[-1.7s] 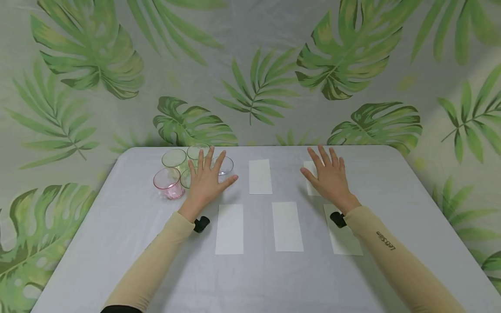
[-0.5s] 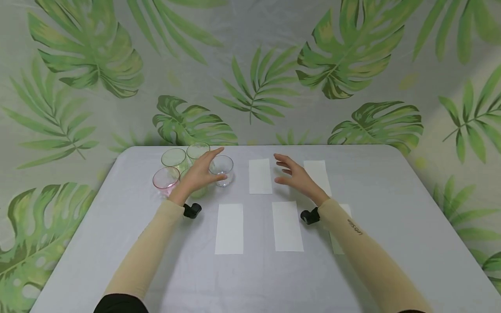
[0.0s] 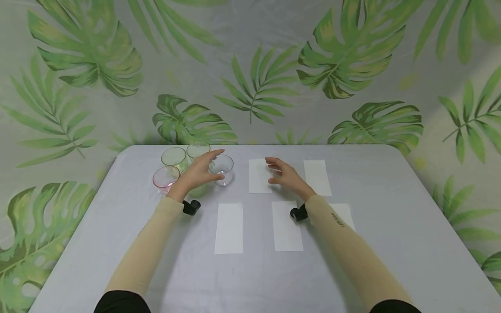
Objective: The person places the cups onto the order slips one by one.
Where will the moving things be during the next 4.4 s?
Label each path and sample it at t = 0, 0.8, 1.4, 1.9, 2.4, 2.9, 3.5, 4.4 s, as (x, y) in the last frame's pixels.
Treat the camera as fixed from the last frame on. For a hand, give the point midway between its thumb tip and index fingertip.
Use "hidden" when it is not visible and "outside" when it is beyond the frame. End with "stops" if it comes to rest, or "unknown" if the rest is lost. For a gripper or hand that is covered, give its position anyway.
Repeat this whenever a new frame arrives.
clear plastic cup: (222, 169) (224, 171) (240, 170) (249, 169) (259, 169) stops
left hand: (228, 163) (230, 165) (245, 163) (255, 163) (264, 163) (266, 163) (266, 163) (257, 159)
right hand: (270, 169) (269, 175) (269, 176) (269, 176) (270, 175) (271, 175) (270, 174) (293, 166)

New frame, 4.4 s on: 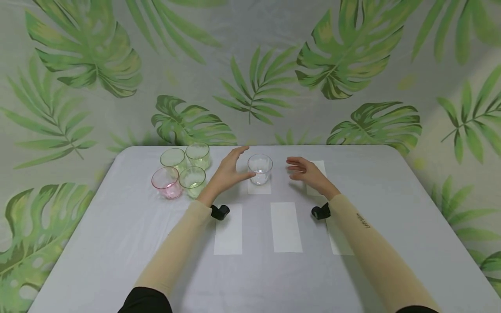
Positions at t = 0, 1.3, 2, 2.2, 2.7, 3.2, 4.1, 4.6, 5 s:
green plastic cup: (193, 182) (193, 182) (194, 183) (195, 183) (201, 182) (222, 182) (260, 185) (281, 185) (294, 183)
left hand: (255, 160) (204, 171) (202, 177) (202, 177) (210, 176) (229, 177) (268, 181) (288, 181) (301, 179)
right hand: (292, 167) (324, 169) (326, 173) (326, 174) stops

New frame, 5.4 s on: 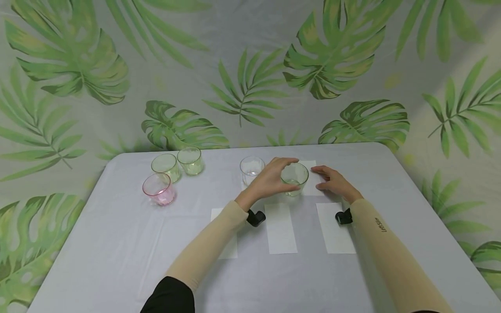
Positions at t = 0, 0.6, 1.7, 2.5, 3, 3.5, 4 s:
green plastic cup: (294, 179) (304, 173) (312, 170) stops
left hand: (302, 173) (311, 166) (319, 164) (322, 165) (321, 164) (314, 162) (298, 166)

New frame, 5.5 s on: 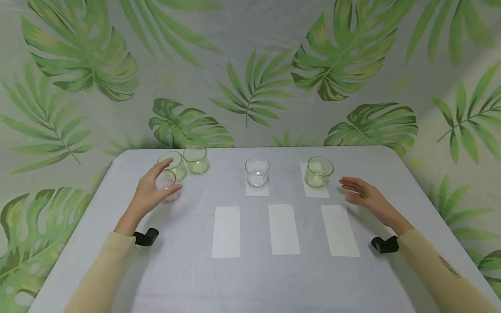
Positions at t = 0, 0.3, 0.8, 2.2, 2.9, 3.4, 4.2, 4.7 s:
pink plastic cup: (167, 185) (167, 185) (165, 185) (183, 187) (224, 191) (255, 194) (295, 204) (317, 212)
left hand: (181, 173) (170, 177) (166, 182) (185, 184) (226, 188) (256, 191) (297, 201) (318, 209)
right hand: (345, 187) (350, 195) (350, 208) (347, 225) stops

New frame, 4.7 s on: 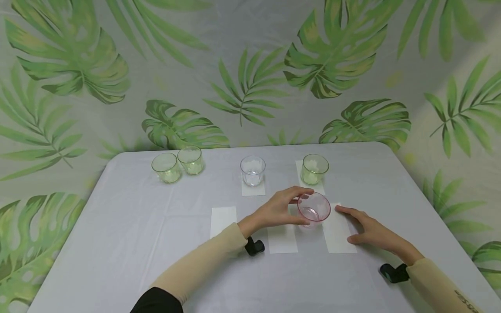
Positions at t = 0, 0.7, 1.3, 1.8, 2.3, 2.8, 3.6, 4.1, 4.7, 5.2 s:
pink plastic cup: (312, 210) (337, 217) (343, 220) stops
left hand: (313, 207) (337, 214) (344, 216) (344, 216) (342, 214) (310, 200) (244, 170) (211, 160) (198, 154) (195, 152)
right hand: (343, 222) (344, 223) (345, 224) (345, 222) (345, 222) (347, 219) (347, 211) (331, 204) (309, 204) (297, 207)

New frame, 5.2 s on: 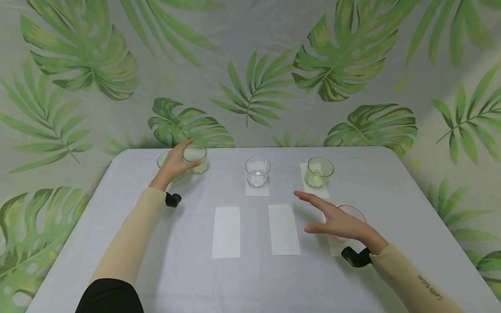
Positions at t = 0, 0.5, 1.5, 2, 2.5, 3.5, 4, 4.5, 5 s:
green plastic cup: (196, 159) (196, 159) (199, 161) (201, 164) (205, 169) (227, 186) (247, 196) (267, 206) (281, 216)
left hand: (201, 151) (202, 152) (203, 154) (206, 158) (211, 163) (232, 182) (252, 192) (272, 202) (286, 212)
right hand: (302, 208) (293, 216) (294, 226) unknown

